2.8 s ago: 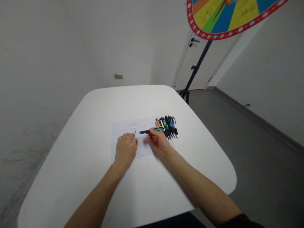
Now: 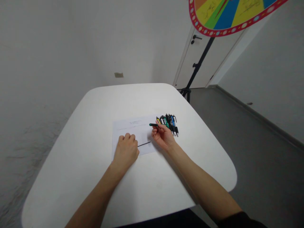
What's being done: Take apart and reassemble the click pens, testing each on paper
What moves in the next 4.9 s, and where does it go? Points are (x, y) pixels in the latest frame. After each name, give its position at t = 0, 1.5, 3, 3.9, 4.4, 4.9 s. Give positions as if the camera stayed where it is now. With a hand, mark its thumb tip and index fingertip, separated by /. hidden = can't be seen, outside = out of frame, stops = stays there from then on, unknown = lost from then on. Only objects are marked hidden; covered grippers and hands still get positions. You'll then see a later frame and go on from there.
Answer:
green click pen with black grip: (156, 125) (156, 126) (151, 131) (151, 130) (151, 130) (148, 132)
thin pen ink refill: (143, 144) (135, 132) hidden hidden hidden hidden
left hand: (135, 146)/(135, 146) (125, 136)/(127, 136) (131, 139)/(131, 139) (131, 135)/(132, 137) (133, 136)/(134, 138) (136, 138)/(134, 137)
right hand: (156, 123)/(158, 123) (156, 124)/(158, 123) (148, 130)/(152, 129) (149, 129)/(153, 128) (147, 131)/(151, 130) (145, 132)/(148, 132)

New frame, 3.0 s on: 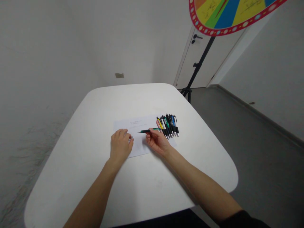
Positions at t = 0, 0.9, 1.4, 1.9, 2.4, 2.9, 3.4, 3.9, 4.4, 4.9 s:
small silver pen tip cone: hidden hidden hidden hidden (128, 139) (133, 136) (133, 137) (134, 138) (134, 138) hidden
right hand: (148, 130)/(153, 129) (149, 129)/(153, 128) (147, 131)/(151, 130) (145, 132)/(148, 132) (148, 130)/(152, 130) (147, 130)/(151, 129) (146, 132)/(149, 131) (144, 134)/(146, 134) stops

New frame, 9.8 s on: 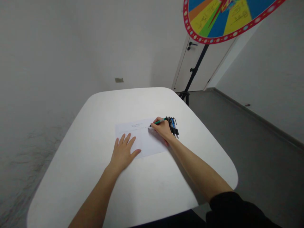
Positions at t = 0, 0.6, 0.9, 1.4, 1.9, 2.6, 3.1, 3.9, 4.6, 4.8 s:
green click pen with black grip: (159, 122) (158, 122) (158, 122) (159, 120) (150, 121) (147, 122) (147, 121) (150, 120) (154, 119) (154, 119)
right hand: (152, 124)/(154, 125) (152, 124)/(153, 125) (152, 125)/(153, 126) (152, 121)/(155, 123) (143, 122)/(147, 125) (143, 123)/(144, 125) (143, 123)/(144, 124) (145, 123)/(146, 124) (150, 122)/(151, 123) (150, 122)/(151, 123)

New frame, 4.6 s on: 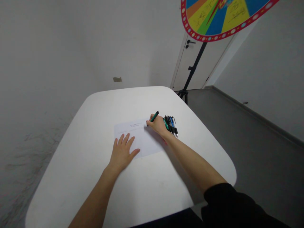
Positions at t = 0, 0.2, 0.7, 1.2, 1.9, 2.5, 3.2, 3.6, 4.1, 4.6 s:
green click pen with black grip: (153, 118) (153, 119) (163, 119) (171, 121) (168, 117) (159, 122) (158, 130) (158, 129) (159, 129) (157, 126)
right hand: (149, 122)/(150, 123) (149, 122)/(150, 123) (159, 110)/(156, 118) (186, 110)/(174, 124) (168, 113)/(168, 115) (156, 123)/(157, 118) (158, 131)/(157, 129) (158, 129)/(156, 127) (154, 130)/(156, 125) (160, 135)/(155, 130)

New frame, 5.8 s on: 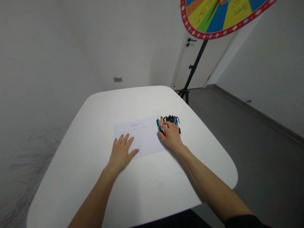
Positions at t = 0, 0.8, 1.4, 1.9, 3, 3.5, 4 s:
right hand: (159, 132)/(159, 126) (164, 131)/(161, 127) (193, 118)/(175, 112) (158, 184)/(147, 150) (153, 166)/(149, 158) (156, 148)/(152, 143) (159, 127)/(166, 118)

